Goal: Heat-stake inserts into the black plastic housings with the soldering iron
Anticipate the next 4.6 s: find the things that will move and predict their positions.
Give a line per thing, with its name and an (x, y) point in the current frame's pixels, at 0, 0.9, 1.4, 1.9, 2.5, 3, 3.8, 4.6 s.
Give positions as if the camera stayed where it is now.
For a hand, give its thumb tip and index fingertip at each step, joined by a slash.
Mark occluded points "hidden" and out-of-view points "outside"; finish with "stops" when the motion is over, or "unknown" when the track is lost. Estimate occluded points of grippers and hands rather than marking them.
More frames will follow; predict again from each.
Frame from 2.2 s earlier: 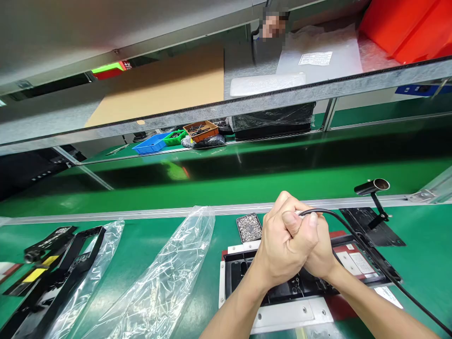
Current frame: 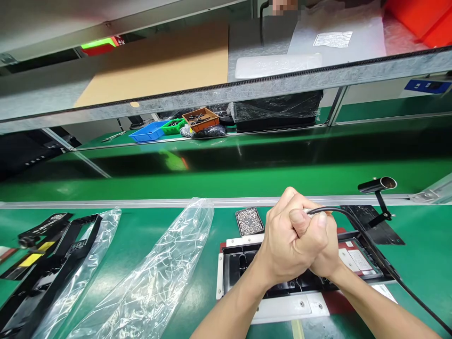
soldering iron with yellow handle: (308, 218) (309, 219) (311, 223) (304, 228) (300, 228) stops
left hand: (324, 214)/(320, 224) (327, 217)/(323, 231) (305, 222)/(299, 193) (228, 251)/(237, 241) (229, 253)/(239, 247) stops
right hand: (294, 207)/(303, 236) (286, 212)/(305, 240) (300, 204)/(307, 237) stops

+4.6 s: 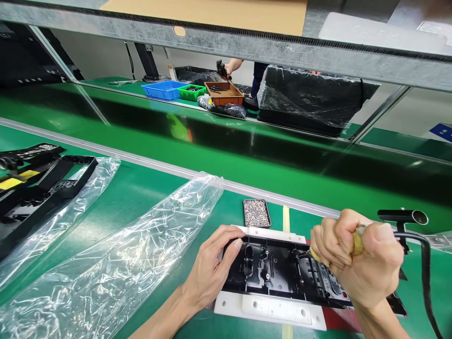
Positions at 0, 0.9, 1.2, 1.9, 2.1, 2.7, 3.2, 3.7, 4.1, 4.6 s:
soldering iron with yellow handle: (352, 244) (352, 245) (353, 244) (355, 243) (354, 242) (352, 242) (351, 242) (351, 244) (357, 249) (365, 245)
left hand: (238, 240)/(248, 238) (250, 290)/(262, 264) (249, 289)/(259, 266) (248, 283)/(257, 266) (249, 282)/(257, 266) stops
right hand: (374, 216)/(351, 256) (367, 214)/(350, 256) (371, 217)/(352, 257) (366, 214)/(350, 254) (367, 213)/(350, 253) (368, 213)/(351, 255) (366, 212)/(348, 256) (365, 213)/(349, 256) (360, 221)/(355, 262) (372, 226)/(382, 264)

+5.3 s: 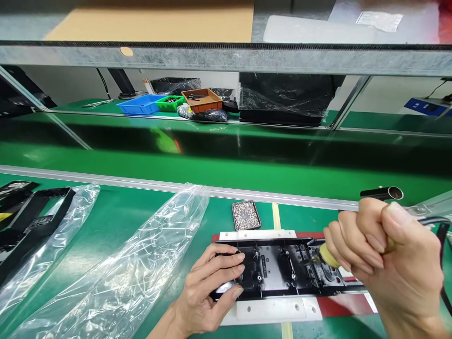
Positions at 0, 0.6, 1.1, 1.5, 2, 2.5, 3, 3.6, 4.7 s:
soldering iron with yellow handle: (357, 240) (349, 268) (337, 268) (327, 269) (323, 270) (324, 270) (324, 268) (323, 268) (332, 270)
right hand: (377, 199)/(383, 251) (364, 235)/(371, 285) (331, 235)/(351, 283) (328, 236)/(347, 286) (319, 238)/(342, 287) (321, 239)/(343, 287) (320, 239)/(343, 287) (320, 240)/(343, 286) (325, 237)/(347, 287)

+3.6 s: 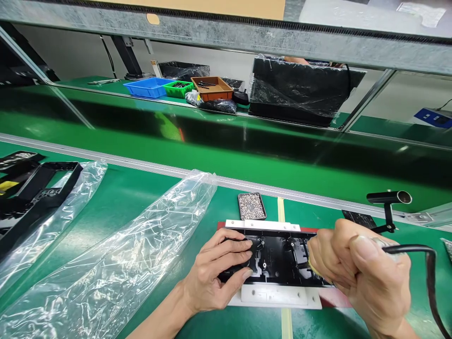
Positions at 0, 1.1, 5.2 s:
black plastic housing: (299, 258) (299, 258) (230, 213)
left hand: (247, 266)/(256, 257) (244, 264)/(254, 258) (168, 294)/(182, 270)

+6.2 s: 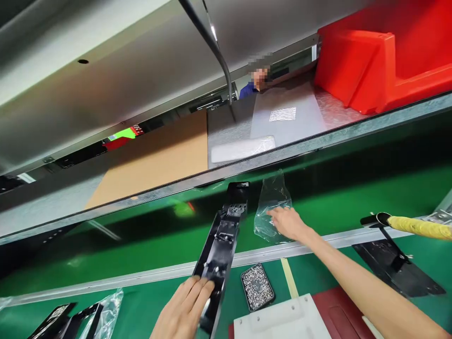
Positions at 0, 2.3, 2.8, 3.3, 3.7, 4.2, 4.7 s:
black plastic housing: (220, 250) hidden hidden (290, 193) stops
black plastic housing: (83, 325) outside outside outside outside outside outside
clear plastic bag: (273, 209) hidden hidden (306, 203) stops
clear plastic bag: (109, 315) (109, 315) outside outside outside stops
left hand: (195, 301)/(212, 283) outside unknown

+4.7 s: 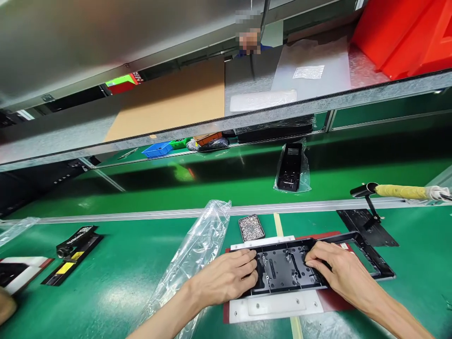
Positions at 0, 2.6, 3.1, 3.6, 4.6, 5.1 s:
soldering iron with yellow handle: (401, 191) (401, 191) (395, 195) outside (449, 217) (360, 240)

